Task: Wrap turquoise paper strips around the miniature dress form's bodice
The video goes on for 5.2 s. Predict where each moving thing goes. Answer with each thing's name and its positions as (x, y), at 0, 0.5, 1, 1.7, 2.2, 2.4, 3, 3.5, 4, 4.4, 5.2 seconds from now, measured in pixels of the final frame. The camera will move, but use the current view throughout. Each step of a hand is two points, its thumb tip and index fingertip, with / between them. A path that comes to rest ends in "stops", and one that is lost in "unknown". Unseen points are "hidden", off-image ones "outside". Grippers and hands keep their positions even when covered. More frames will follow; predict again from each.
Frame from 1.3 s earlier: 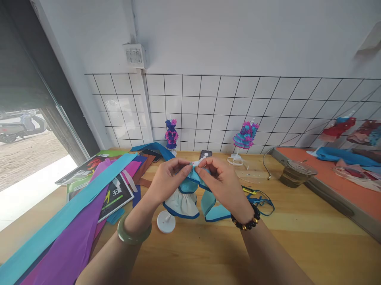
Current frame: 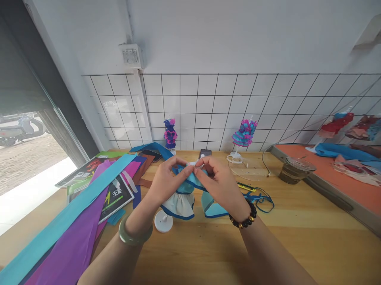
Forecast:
miniature dress form with white and blue skirt: (181, 196) (179, 197) (178, 199) (176, 195) (175, 195) (175, 192) (178, 191) (185, 194) (187, 195) stops
turquoise paper strip with dark blue edge: (195, 180) (193, 180) (195, 178) (185, 165) (184, 169) (183, 168) (187, 169) (192, 175) (195, 177) stops
left hand: (192, 165)/(189, 168) (187, 164)/(185, 167) (186, 162)/(184, 167) (183, 160)/(180, 166) (182, 160)/(180, 166) (180, 158)/(177, 164) (180, 156)/(180, 162) (186, 161)/(186, 165) (190, 164)/(188, 167) (189, 163)/(189, 167) (191, 168)/(187, 167)
right hand: (196, 169)/(195, 170) (193, 169)/(194, 171) (198, 162)/(199, 171) (190, 176)/(181, 175) (187, 178)/(180, 182) (193, 175)/(186, 173) (194, 163)/(195, 174) (194, 165)/(210, 178) (195, 169)/(202, 178) (197, 168)/(204, 177) (200, 169)/(202, 174)

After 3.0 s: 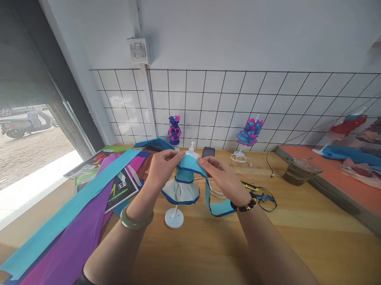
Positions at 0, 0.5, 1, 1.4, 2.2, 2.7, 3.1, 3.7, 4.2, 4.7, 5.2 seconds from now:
miniature dress form with white and blue skirt: (183, 185) (190, 188) (192, 189) (193, 189) (193, 190) (194, 190) stops
turquoise paper strip with dark blue edge: (192, 165) (197, 170) (200, 172) (200, 171) (202, 173) stops
left hand: (186, 151)/(185, 157) (192, 157)/(191, 161) (196, 159)/(194, 162) (194, 159)/(194, 163) (197, 163)/(193, 162) (198, 164)/(194, 163) (200, 165)/(196, 164) stops
right hand: (200, 158)/(199, 170) (200, 160)/(214, 174) (201, 164)/(207, 174) (202, 163)/(209, 173) (206, 164)/(206, 170) (206, 166)/(204, 170) (206, 166)/(201, 168) (206, 168)/(204, 173) (206, 168)/(202, 171) (205, 165)/(203, 167) (205, 166)/(204, 168)

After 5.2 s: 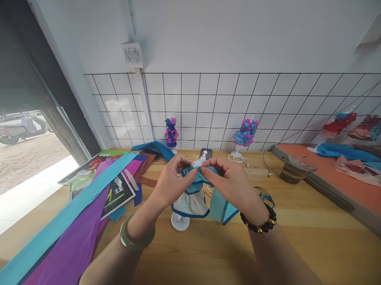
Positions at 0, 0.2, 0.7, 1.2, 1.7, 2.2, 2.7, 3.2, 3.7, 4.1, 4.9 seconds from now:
miniature dress form with white and blue skirt: (192, 195) (192, 195) (189, 197) (181, 193) (179, 192) (181, 190) (182, 190) (183, 191) (187, 193) stops
turquoise paper strip with dark blue edge: (200, 177) (200, 177) (197, 179) (188, 166) (187, 169) (186, 170) (192, 173) (193, 173) (193, 175) (196, 176) (197, 177)
left hand: (197, 169)/(192, 167) (197, 169)/(192, 168) (193, 165)/(192, 167) (184, 160)/(181, 163) (183, 159)/(179, 162) (183, 158)/(181, 161) (184, 160)/(182, 156) (186, 160)/(185, 158) (189, 160)/(191, 163) (194, 169)/(192, 162) (193, 168)/(190, 162)
right hand: (201, 168)/(200, 171) (201, 168)/(201, 171) (198, 170)/(199, 171) (192, 175)/(185, 178) (187, 179)/(184, 185) (197, 174)/(190, 172) (199, 163)/(202, 179) (195, 170)/(199, 174) (196, 168)/(199, 173) (199, 168)/(201, 172) (202, 169)/(202, 173)

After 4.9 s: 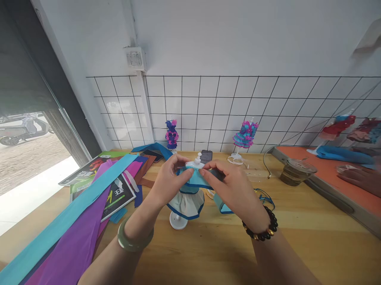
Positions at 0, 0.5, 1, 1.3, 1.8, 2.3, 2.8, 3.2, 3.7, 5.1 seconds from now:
left hand: (193, 169)/(191, 164) (196, 171)/(193, 162) (196, 169)/(195, 164) (195, 170)/(195, 166) (196, 172)/(196, 165) (196, 172)/(196, 165) (197, 172)/(197, 165) (196, 172)/(197, 165) (197, 172)/(198, 168) (197, 170)/(193, 165)
right hand: (203, 171)/(202, 174) (202, 175)/(200, 181) (202, 172)/(199, 178) (200, 176)/(202, 185) (201, 175)/(199, 181) (201, 174)/(197, 179) (201, 173)/(201, 175) (200, 172)/(202, 174) (198, 171)/(208, 174) (203, 175)/(206, 183)

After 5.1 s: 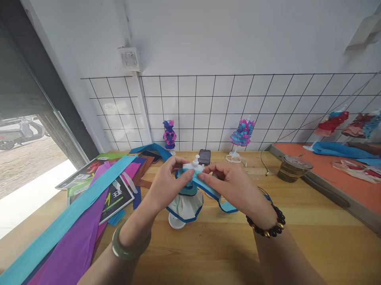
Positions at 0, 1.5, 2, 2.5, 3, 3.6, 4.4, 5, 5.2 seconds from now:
miniature dress form with white and blue skirt: (186, 197) (186, 198) (187, 198) (187, 199) (182, 198) (177, 196) stops
turquoise paper strip with dark blue edge: (198, 180) (197, 180) (197, 180) (197, 180) (193, 177) (183, 176) (182, 173) stops
left hand: (194, 170)/(190, 165) (193, 173)/(191, 167) (194, 175)/(191, 168) (194, 175)/(192, 169) (190, 168)/(184, 169) (185, 164)/(178, 165) (183, 164)/(179, 159) stops
right hand: (199, 175)/(204, 183) (199, 177)/(199, 183) (199, 175)/(196, 179) (199, 174)/(201, 175) (198, 172)/(198, 167) (191, 180)/(188, 190) (187, 179)/(183, 186) (189, 179)/(182, 180) (189, 179)/(183, 185)

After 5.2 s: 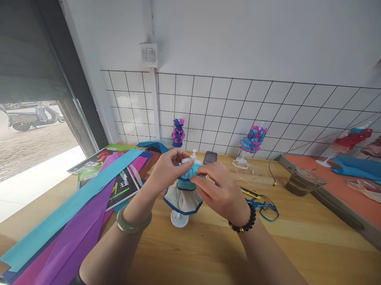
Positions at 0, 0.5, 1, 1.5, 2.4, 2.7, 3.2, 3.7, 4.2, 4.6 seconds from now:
miniature dress form with white and blue skirt: (185, 191) (184, 191) (188, 191) (192, 193) (203, 185) (203, 185) (204, 185) (197, 189) (194, 192) (193, 194)
turquoise paper strip with dark blue edge: (192, 171) (194, 172) (195, 173) (203, 172) (211, 164) (210, 164) (211, 165) (205, 169) (208, 175) (209, 181)
left hand: (195, 162)/(190, 159) (194, 162)/(191, 159) (197, 163)/(194, 162) (201, 172)/(201, 161) (205, 173)/(201, 169) (207, 170)/(204, 167) (207, 170)/(203, 177) (204, 167)/(196, 152) (201, 169)/(200, 164) (202, 171)/(203, 164)
right hand: (201, 178)/(194, 183) (195, 181)/(192, 189) (205, 172)/(206, 160) (203, 174)/(204, 157) (214, 165)/(214, 157) (214, 165)/(214, 158) (214, 165)/(212, 158) (206, 171)/(207, 156) (203, 181)/(202, 158) (218, 165)/(210, 171)

